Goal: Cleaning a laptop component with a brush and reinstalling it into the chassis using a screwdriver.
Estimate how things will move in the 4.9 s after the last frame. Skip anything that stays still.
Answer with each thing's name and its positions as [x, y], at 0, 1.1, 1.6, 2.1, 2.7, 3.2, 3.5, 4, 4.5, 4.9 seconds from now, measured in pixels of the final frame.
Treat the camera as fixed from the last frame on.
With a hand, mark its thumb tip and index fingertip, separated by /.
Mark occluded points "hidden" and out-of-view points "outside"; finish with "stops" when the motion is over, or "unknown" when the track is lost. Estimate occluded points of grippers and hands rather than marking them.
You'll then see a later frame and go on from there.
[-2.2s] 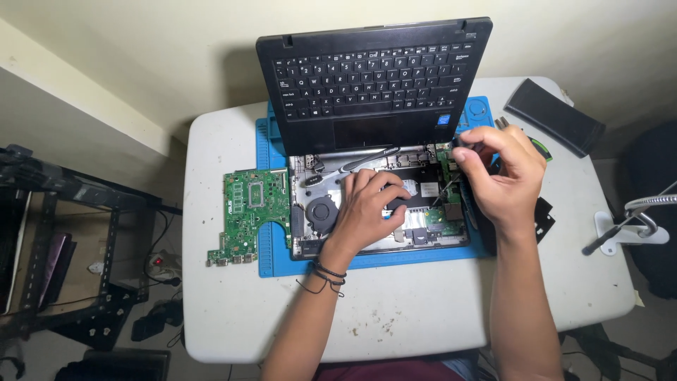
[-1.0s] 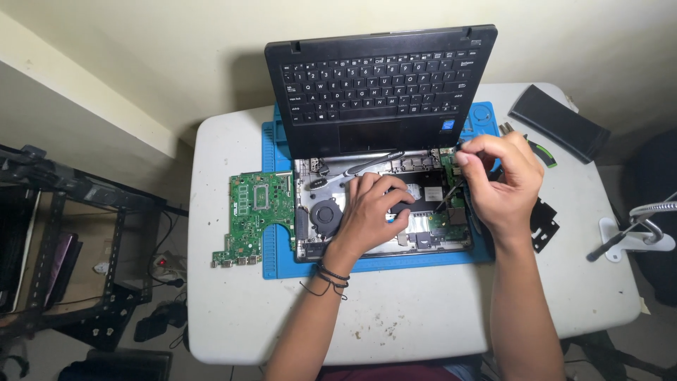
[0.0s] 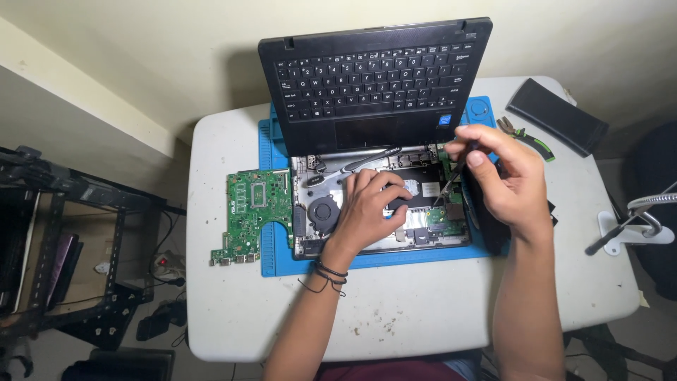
precision screwdriver with blue cap: [456, 175] [455, 176] [457, 177] [455, 175] [456, 176] [455, 176] [457, 176] [465, 172] [456, 173] [463, 162]
left hand: [403, 209]/[405, 200] [400, 204]/[407, 201] [401, 205]/[407, 201] [400, 205]/[406, 201] [378, 199]/[402, 186] [377, 200]/[401, 187] [375, 199]/[401, 187] [375, 199]/[400, 189] [375, 199]/[400, 187] [388, 193]/[400, 181]
right hand: [466, 149]/[456, 136] [469, 153]/[464, 142] [475, 154]/[466, 140] [470, 145]/[463, 134] [469, 146]/[465, 137] [455, 148]/[465, 150] [471, 151]/[470, 143] [482, 147]/[478, 125] [460, 148]/[467, 142] [487, 127]/[499, 129]

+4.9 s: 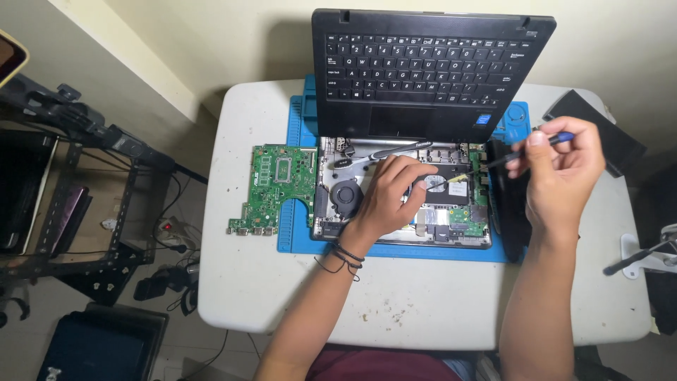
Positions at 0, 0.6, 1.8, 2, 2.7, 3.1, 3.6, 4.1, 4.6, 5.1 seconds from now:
precision screwdriver with blue cap: [501, 161] [450, 174] [416, 176] [413, 172] [372, 163] [379, 170] [387, 171] [393, 172] stops
left hand: [420, 183]/[433, 173] [411, 171]/[422, 167] [410, 180]/[413, 177] [400, 185]/[404, 179] [373, 199]/[383, 176] [367, 201]/[374, 177] [372, 208]/[377, 177] [369, 203]/[378, 177] [369, 201]/[378, 176] [386, 187]/[381, 165]
right hand: [534, 129]/[545, 132] [469, 176]/[459, 168] [436, 182]/[433, 173] [432, 178]/[435, 174] [393, 162]/[393, 151] [406, 171]/[408, 166] [411, 167]/[411, 166] [388, 197]/[389, 179] [389, 193]/[397, 176] [388, 184]/[395, 166]

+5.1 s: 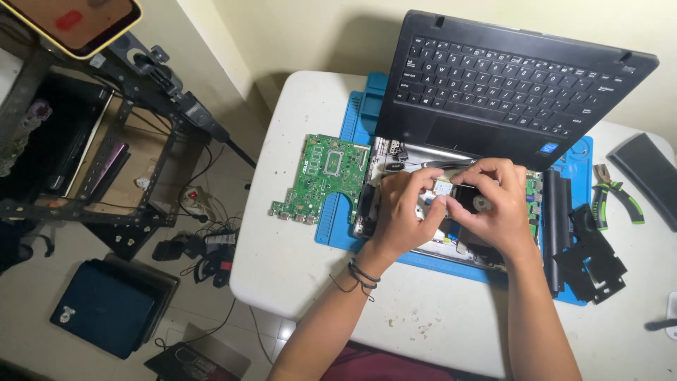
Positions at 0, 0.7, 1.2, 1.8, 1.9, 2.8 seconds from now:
grey toothbrush-style cleaning brush: [436, 165] [436, 165] [437, 163] [463, 168] [462, 174] [468, 191]
small silver laptop component: [442, 188] [432, 182] [434, 187] [425, 181] [424, 179] [440, 187]
left hand: [442, 199]/[441, 177] [428, 186]/[429, 171] [430, 192]/[430, 180] [424, 186]/[416, 176] [421, 183]/[410, 169] [435, 195]/[431, 182]
right hand: [441, 197]/[453, 180] [457, 172]/[452, 160] [456, 165]/[456, 163] [489, 176]/[489, 173] [483, 180]/[486, 178] [449, 197]/[458, 185]

